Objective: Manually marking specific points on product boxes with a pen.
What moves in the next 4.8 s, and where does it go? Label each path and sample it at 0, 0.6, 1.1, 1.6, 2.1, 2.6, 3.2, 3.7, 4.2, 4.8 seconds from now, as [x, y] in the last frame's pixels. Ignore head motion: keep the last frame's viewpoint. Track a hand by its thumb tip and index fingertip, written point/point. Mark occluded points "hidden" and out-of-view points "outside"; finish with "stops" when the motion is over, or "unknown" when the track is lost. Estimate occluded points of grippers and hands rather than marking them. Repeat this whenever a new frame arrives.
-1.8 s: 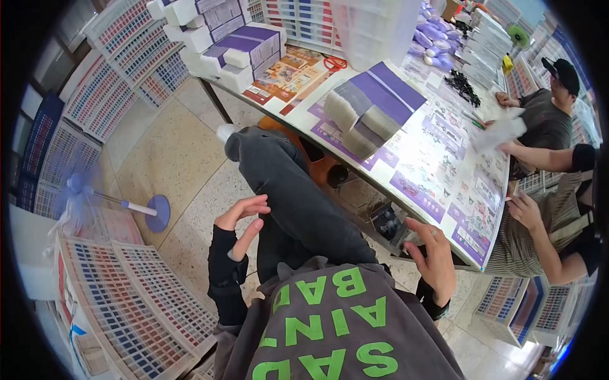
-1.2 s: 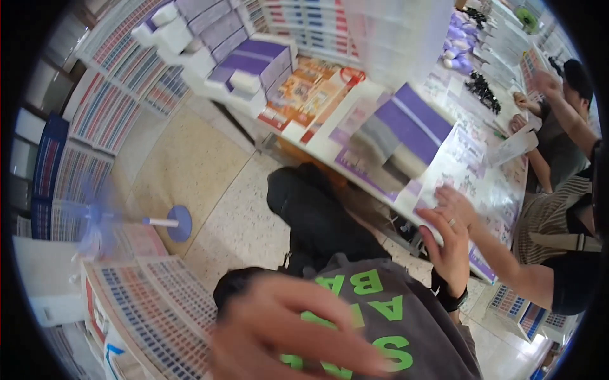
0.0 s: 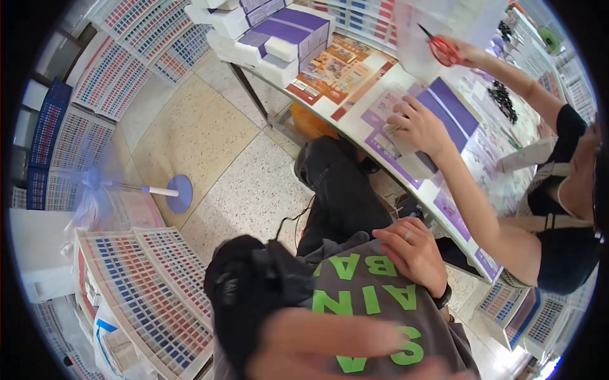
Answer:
left hand: outside [292, 254]/[292, 255] [294, 255]/[292, 256] [295, 250]/[291, 253] [303, 239]/[294, 243] [316, 239]/[304, 242] [318, 248]/[306, 249] [313, 247]/[307, 246] [367, 189]/[381, 170] [393, 126]/[397, 112]
right hand: [385, 248]/[381, 233] [376, 275]/[378, 265] [373, 266]/[380, 268] [372, 259]/[379, 266] [390, 243]/[392, 236] [386, 249]/[388, 240] [384, 257]/[385, 246] [382, 260]/[384, 248] [382, 263]/[386, 251] [386, 260]/[388, 248]

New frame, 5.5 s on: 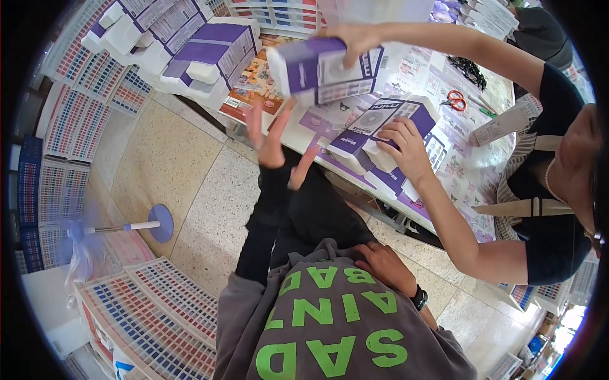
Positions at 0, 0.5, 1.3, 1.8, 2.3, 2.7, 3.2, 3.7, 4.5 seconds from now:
left hand: [307, 138]/[287, 111] [317, 185]/[293, 160] [334, 179]/[318, 154] [311, 170]/[290, 150] [315, 153]/[296, 128] [317, 174]/[307, 156] [346, 215]/[340, 202] [348, 217]/[341, 204] [355, 222]/[349, 209]
right hand: [359, 263]/[359, 249] [360, 255]/[360, 241] [367, 248]/[365, 239] [368, 245]/[366, 235] [366, 245]/[364, 234] [366, 246]/[364, 235] [404, 244]/[401, 239] [417, 241]/[415, 236] [428, 244]/[427, 241]

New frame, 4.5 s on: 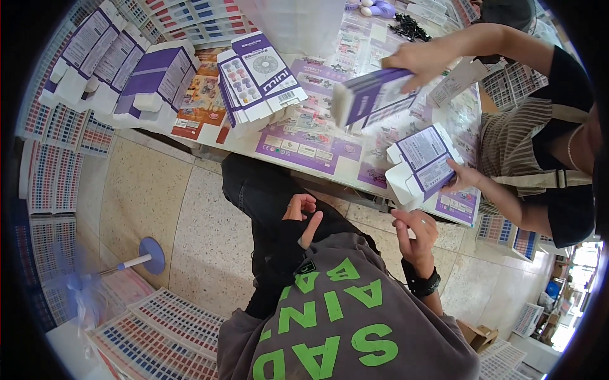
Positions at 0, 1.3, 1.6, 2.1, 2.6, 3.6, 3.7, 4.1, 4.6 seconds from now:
left hand: [320, 212]/[312, 201] [329, 210]/[321, 196] [328, 210]/[320, 195] [231, 112]/[238, 96] [220, 132]/[216, 117] [388, 204]/[388, 199] [386, 203]/[387, 199] [385, 201]/[385, 198] [398, 177]/[394, 183]
right hand: [400, 219]/[397, 215] [410, 210]/[407, 211] [405, 206]/[401, 208] [393, 205]/[390, 206] [404, 212]/[400, 212] [464, 196]/[480, 166] [459, 211]/[474, 191] [425, 226]/[425, 219] [449, 204]/[455, 185]

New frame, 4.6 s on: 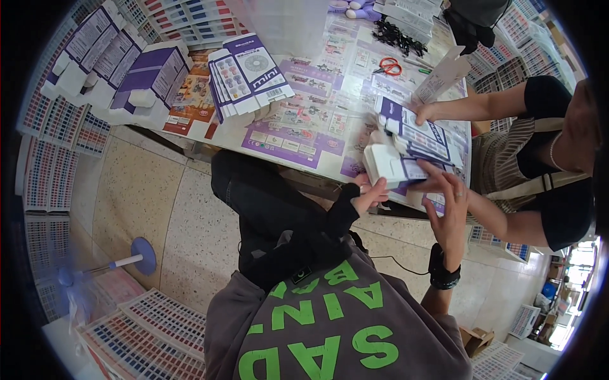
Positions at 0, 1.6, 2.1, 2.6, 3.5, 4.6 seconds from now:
smaller stack of flat purple fan boxes: hidden [378, 123] [378, 123] [378, 123] [327, 110] [303, 100]
left hand: [380, 173]/[378, 180] [225, 99]/[233, 87] [185, 231]/[182, 234] [279, 204]/[277, 189] [328, 167]/[307, 143] [275, 180]/[275, 168]
right hand: [433, 197]/[437, 177] [305, 189]/[303, 178] [311, 187]/[307, 178] [386, 192]/[389, 183] [351, 122]/[345, 117] [397, 55]/[397, 54]

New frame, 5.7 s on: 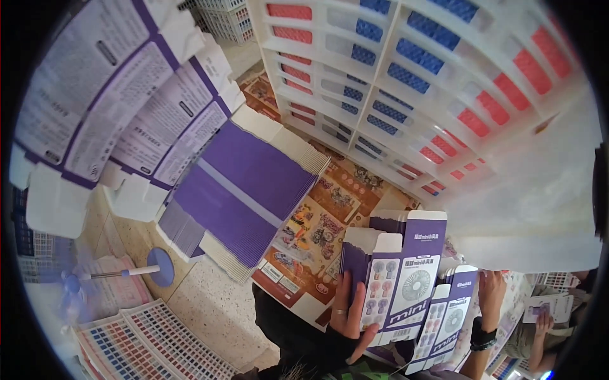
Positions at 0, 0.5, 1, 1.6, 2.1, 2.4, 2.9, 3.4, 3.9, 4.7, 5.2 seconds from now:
white marker pen: hidden [498, 288] outside outside outside outside outside outside [466, 351] [463, 353] [471, 344]
translucent pen cap: hidden hidden outside outside outside outside outside outside [488, 362] [491, 361] [455, 364]
left hand: [378, 322]/[359, 282] [354, 333]/[324, 289] outside outside outside outside outside outside [401, 367]/[413, 360] [404, 367]/[417, 364] [405, 364]/[420, 363]
right hand: [484, 275]/[487, 263] [495, 301]/[499, 285] outside outside outside outside outside outside [451, 349]/[445, 339] [450, 351]/[448, 348] [461, 329]/[469, 327]

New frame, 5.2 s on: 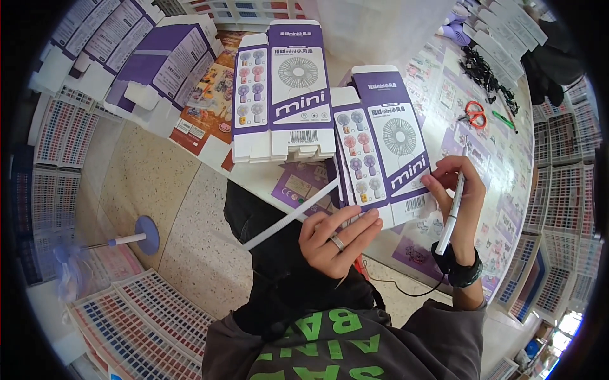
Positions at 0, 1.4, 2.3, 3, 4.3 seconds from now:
white marker pen: [457, 199] [451, 213] [448, 200] [479, 211] [496, 240]
translucent pen cap: [444, 238] [433, 226] [427, 208] [463, 212] [477, 254]
smaller stack of flat purple fan boxes: [378, 152] [378, 152] [419, 144] [465, 163] [472, 173]
thick stack of flat purple fan boxes: [283, 93] [283, 93] [283, 93] [281, 94] [263, 91]
flat purple mini fan box: [383, 147] [441, 166] hidden hidden hidden
flat purple mini fan box: [283, 89] [283, 89] [283, 89] [283, 88] [367, 196]
left hand: [358, 233]/[374, 220] [347, 229]/[351, 223] [397, 200]/[372, 154] [341, 150]/[344, 138] [385, 316]/[374, 305]
right hand: [430, 176]/[438, 169] [433, 224]/[468, 186] [429, 208]/[463, 187] [462, 215]/[492, 201] [490, 224]/[510, 224]

